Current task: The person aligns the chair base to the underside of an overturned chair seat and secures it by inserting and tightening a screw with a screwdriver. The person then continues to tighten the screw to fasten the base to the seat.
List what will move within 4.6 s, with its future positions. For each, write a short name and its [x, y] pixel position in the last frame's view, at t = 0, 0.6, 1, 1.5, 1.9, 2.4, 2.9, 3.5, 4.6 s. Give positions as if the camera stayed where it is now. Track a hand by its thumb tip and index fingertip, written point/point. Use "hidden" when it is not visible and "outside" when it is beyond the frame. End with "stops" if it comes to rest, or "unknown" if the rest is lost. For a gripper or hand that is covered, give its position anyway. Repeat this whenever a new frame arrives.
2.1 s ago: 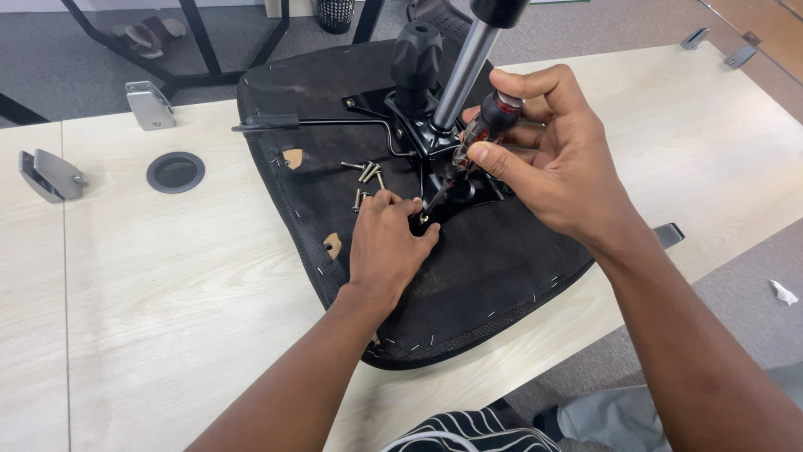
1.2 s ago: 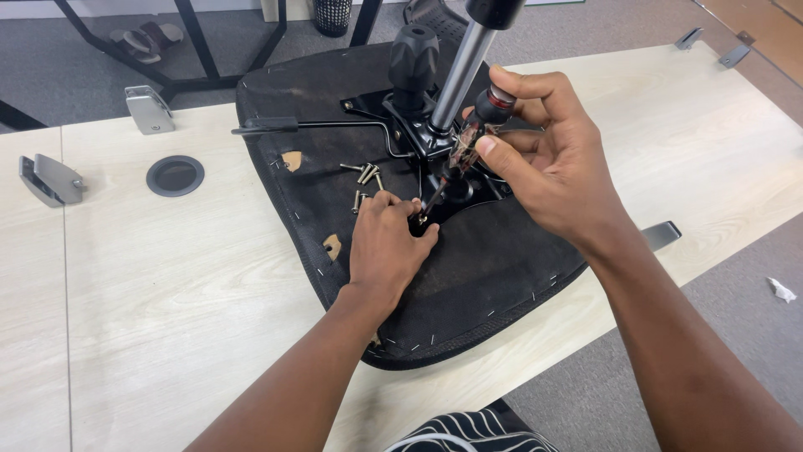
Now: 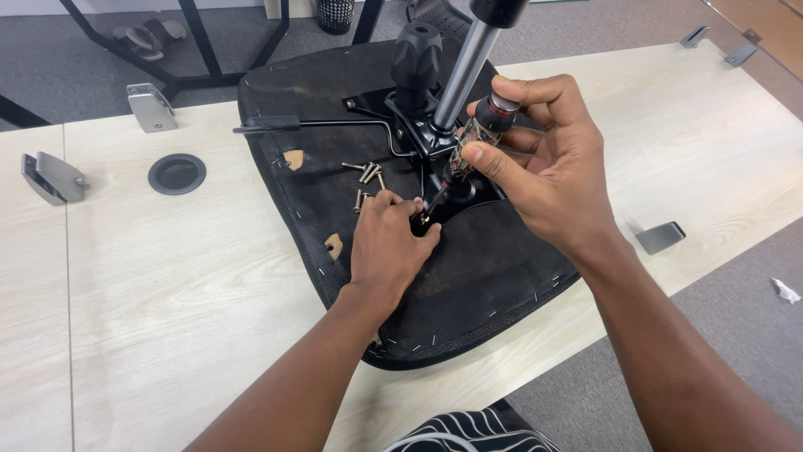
small metal screw: [424, 220] [427, 219] [432, 219] [431, 219] [429, 219] [426, 222] [427, 224] [440, 229] [440, 229]
right hand: [475, 150]/[496, 96] [482, 145]/[497, 93] [494, 142]/[499, 90] [491, 147]/[505, 95] [493, 138]/[499, 89] [489, 140]/[502, 91] [491, 137]/[501, 90] [499, 143]/[508, 77] [501, 135]/[504, 71]

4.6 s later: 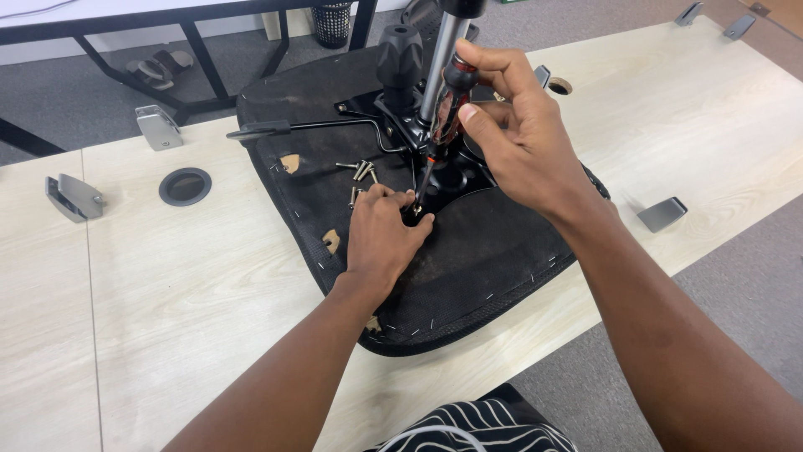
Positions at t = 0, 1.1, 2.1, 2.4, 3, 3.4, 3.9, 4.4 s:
right hand: [467, 114]/[462, 52] [461, 105]/[449, 50] [461, 107]/[450, 54] [462, 103]/[452, 47] [459, 103]/[447, 54] [449, 110]/[442, 62] stops

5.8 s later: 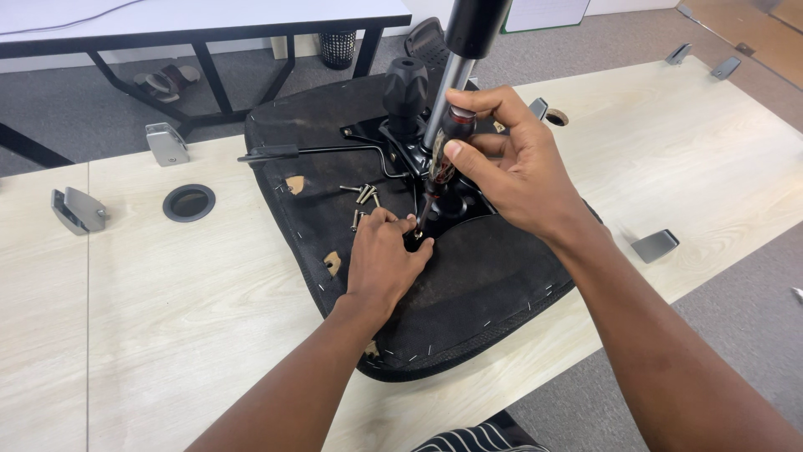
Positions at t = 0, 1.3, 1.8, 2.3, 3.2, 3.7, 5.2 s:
right hand: [452, 149]/[448, 104] [446, 154]/[447, 106] [447, 154]/[449, 110] [452, 147]/[446, 106] [452, 153]/[449, 101] [447, 151]/[445, 101] [454, 138]/[477, 105]

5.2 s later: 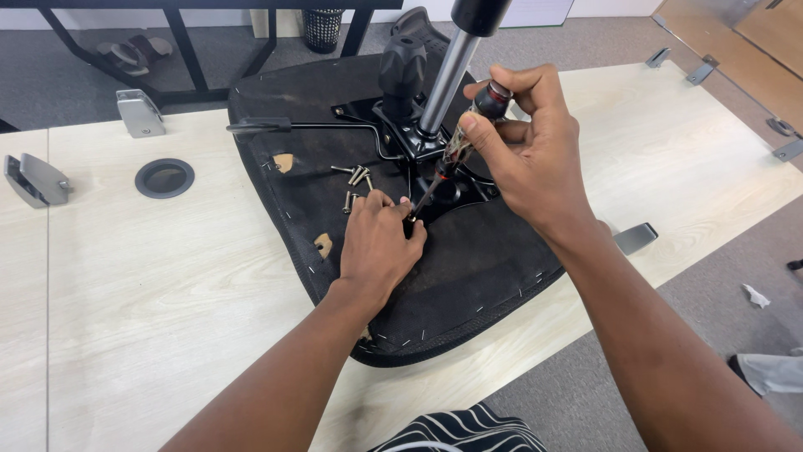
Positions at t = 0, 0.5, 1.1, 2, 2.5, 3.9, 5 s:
red and black screwdriver: [462, 138] [451, 133] [450, 139] [454, 145] [448, 145] [453, 134] [443, 141]
right hand: [468, 116]/[493, 83] [476, 130]/[471, 82] [466, 129]/[471, 87] [456, 140]/[471, 91] [455, 136]/[464, 84] [479, 132]/[477, 83] [452, 132]/[460, 101]

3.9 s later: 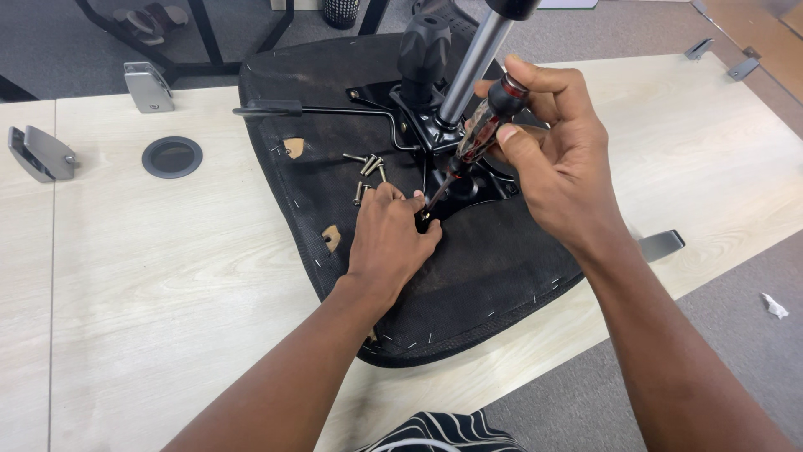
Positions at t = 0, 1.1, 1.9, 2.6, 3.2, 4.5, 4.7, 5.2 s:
right hand: [509, 132]/[511, 77] [479, 131]/[491, 97] [492, 133]/[506, 89] [489, 123]/[495, 77] [492, 124]/[500, 79] [485, 125]/[500, 69] [499, 132]/[504, 70] [482, 128]/[499, 69]

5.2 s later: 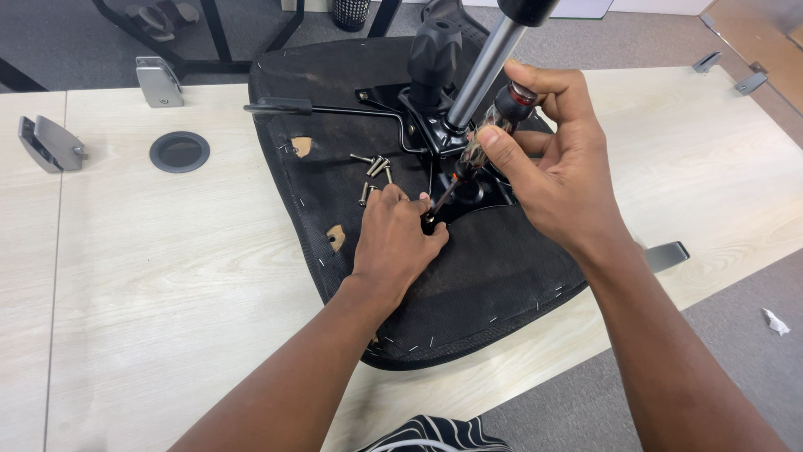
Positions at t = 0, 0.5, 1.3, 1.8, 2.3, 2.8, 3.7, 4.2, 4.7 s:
right hand: [491, 133]/[510, 74] [487, 135]/[502, 73] [499, 133]/[498, 72] [493, 134]/[488, 73] [504, 140]/[496, 81] [488, 131]/[499, 65] [494, 127]/[494, 69] [501, 132]/[500, 88] [508, 131]/[519, 76]

